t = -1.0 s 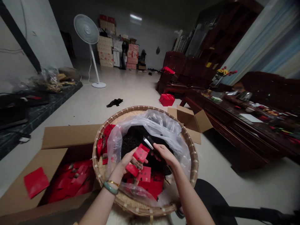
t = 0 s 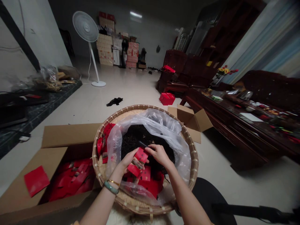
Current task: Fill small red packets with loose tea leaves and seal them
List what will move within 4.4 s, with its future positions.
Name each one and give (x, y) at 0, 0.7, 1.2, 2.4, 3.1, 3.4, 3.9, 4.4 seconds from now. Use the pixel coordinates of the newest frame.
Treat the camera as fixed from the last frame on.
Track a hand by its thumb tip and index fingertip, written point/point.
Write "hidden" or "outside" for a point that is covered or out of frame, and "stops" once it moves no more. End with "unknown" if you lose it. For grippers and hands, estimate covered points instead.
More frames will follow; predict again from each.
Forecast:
black handheld heat sealer: (147, 147) (148, 147) (150, 145) (169, 162) stops
small red tea packet: (138, 162) (138, 162) (139, 161) (140, 164) (140, 164) (145, 150) hidden hidden
small red tea packet: hidden hidden hidden hidden hidden (138, 172) (141, 173) (138, 158)
left hand: (139, 148)/(147, 156) (140, 148)/(147, 155) (139, 148)/(147, 159) (143, 147)/(143, 150) (143, 148)/(140, 152) (134, 143)/(137, 146) (140, 173)/(141, 168) (139, 152)/(138, 152)
right hand: (146, 148)/(145, 151) (146, 149)/(146, 152) (149, 146)/(147, 150) (146, 150)/(145, 155) (144, 151)/(145, 152) (154, 143)/(155, 145) (147, 150)/(145, 149) (146, 158)/(145, 146)

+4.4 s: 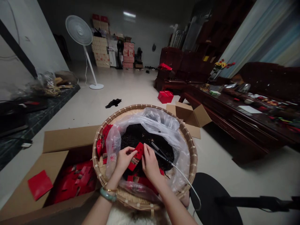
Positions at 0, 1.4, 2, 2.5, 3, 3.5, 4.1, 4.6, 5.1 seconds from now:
small red tea packet: (136, 156) (135, 160) (137, 161) (137, 164) (139, 154) (135, 146) (134, 150) (130, 146) (126, 144)
left hand: (137, 151)/(136, 151) (137, 153)/(135, 152) (138, 155)/(137, 154) (138, 157)/(137, 156) (136, 153)/(136, 153) (129, 143)/(133, 144) (127, 144)/(131, 141) (132, 149)/(130, 139) (129, 147)/(123, 139)
right hand: (144, 156)/(143, 144) (144, 161)/(143, 147) (145, 156)/(143, 146) (143, 159)/(140, 153) (150, 151)/(151, 156) (142, 146)/(142, 147) (141, 145)/(135, 149) (143, 130)/(135, 136) (133, 137)/(135, 128)

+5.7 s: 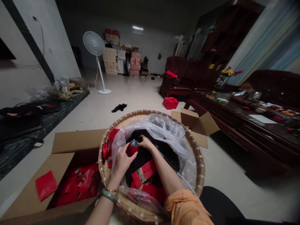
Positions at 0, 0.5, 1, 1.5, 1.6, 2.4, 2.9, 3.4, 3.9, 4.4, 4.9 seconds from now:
small red tea packet: (133, 148) (133, 148) (133, 151) (134, 151) (135, 151) (141, 149) (138, 148) (142, 151) (140, 151) (138, 152) (141, 153)
handful of dark tea leaves: (142, 143) (146, 145) (146, 145) (148, 145) (149, 144) (145, 141) hidden hidden hidden hidden hidden
left hand: (135, 151)/(130, 143) (136, 152)/(131, 143) (135, 154)/(131, 144) (135, 154)/(132, 145) (136, 154)/(133, 145) (143, 152)/(140, 142) (143, 150)/(136, 141) (144, 152)/(139, 142) (141, 152)/(137, 142) (140, 155)/(139, 146) (145, 156)/(144, 151)
right hand: (136, 145)/(138, 137) (147, 138)/(143, 139) (149, 139)/(147, 139) (151, 138)/(149, 138) (152, 138)/(150, 137) (150, 130)/(141, 133) (157, 129)/(151, 130) (147, 146)/(144, 145) (145, 151)/(141, 145) (141, 153)/(141, 152) (145, 156)/(143, 155)

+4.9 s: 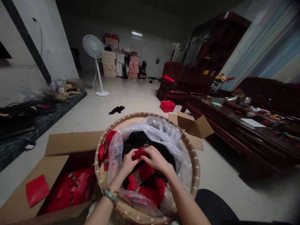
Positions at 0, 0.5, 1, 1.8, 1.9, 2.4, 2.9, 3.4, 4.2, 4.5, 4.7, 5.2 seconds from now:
black handheld heat sealer: (165, 167) (165, 167) hidden hidden hidden hidden hidden hidden (154, 155) (154, 155) (156, 152) (145, 153)
small red tea packet: (138, 154) (136, 153) (140, 157) (140, 158) (141, 160) (139, 159) (140, 156) (140, 159) (138, 162) (138, 164) (138, 164) (141, 170)
left hand: (142, 158)/(141, 153) (138, 153)/(137, 149) (143, 159)/(140, 153) (143, 155)/(141, 149) (142, 153)/(142, 150) (143, 157)/(143, 151) (141, 160)/(142, 156) (145, 161)/(143, 154) (141, 154)/(142, 152) (143, 159)/(141, 155) (144, 162)/(142, 156) (148, 166)/(146, 160)
right hand: (142, 157)/(140, 156) (152, 145)/(150, 143) (144, 148)/(142, 146) (143, 150)/(143, 147) (141, 149)/(142, 152) (143, 151)/(142, 150) (139, 159)/(138, 156) (143, 151)/(142, 146) (151, 154)/(153, 148) (151, 159)/(154, 151) (151, 154)/(151, 147) (143, 158)/(142, 153)

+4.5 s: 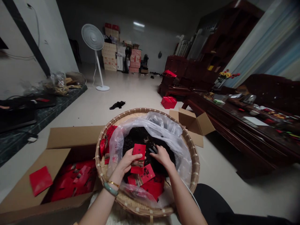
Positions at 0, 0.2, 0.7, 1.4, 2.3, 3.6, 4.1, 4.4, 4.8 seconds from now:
black handheld heat sealer: (155, 151) (157, 148) (146, 150) (148, 147) (152, 146) (148, 148) (160, 154) hidden hidden
small red tea packet: (138, 159) (138, 159) (141, 165) (140, 161) (140, 158) (140, 162) (139, 155) (140, 157) (141, 160)
left hand: (143, 155)/(141, 150) (144, 157)/(142, 152) (149, 162)/(146, 156) (139, 149)/(144, 153) (138, 149)/(146, 156) (140, 150)/(146, 158) (137, 147)/(143, 150) (140, 148)/(143, 150) (143, 148)/(141, 149)
right hand: (151, 154)/(154, 147) (152, 150)/(152, 143) (143, 154)/(142, 149) (144, 148)/(144, 145) (150, 145)/(147, 144) (145, 150)/(145, 147) (155, 156)/(156, 148) (147, 146)/(147, 147) (145, 149)/(146, 151)

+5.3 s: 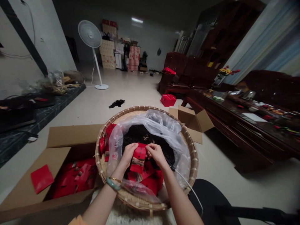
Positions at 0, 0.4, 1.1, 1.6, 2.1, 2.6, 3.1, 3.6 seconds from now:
small red tea packet: (141, 174) (141, 174) (141, 161) (139, 152) (139, 149) (140, 150) (141, 146) (133, 144)
left hand: (140, 144)/(140, 147) (141, 144)/(141, 147) (140, 162)/(142, 160) (139, 150)/(141, 147) (137, 147)/(138, 145) (132, 143)/(137, 141) (139, 151)/(135, 137) (134, 148)/(132, 139)
right hand: (145, 146)/(146, 149) (145, 146)/(146, 149) (145, 140)/(143, 138) (147, 147)/(144, 137) (148, 145)/(148, 147) (144, 149)/(140, 148) (147, 142)/(139, 145) (151, 137)/(148, 136)

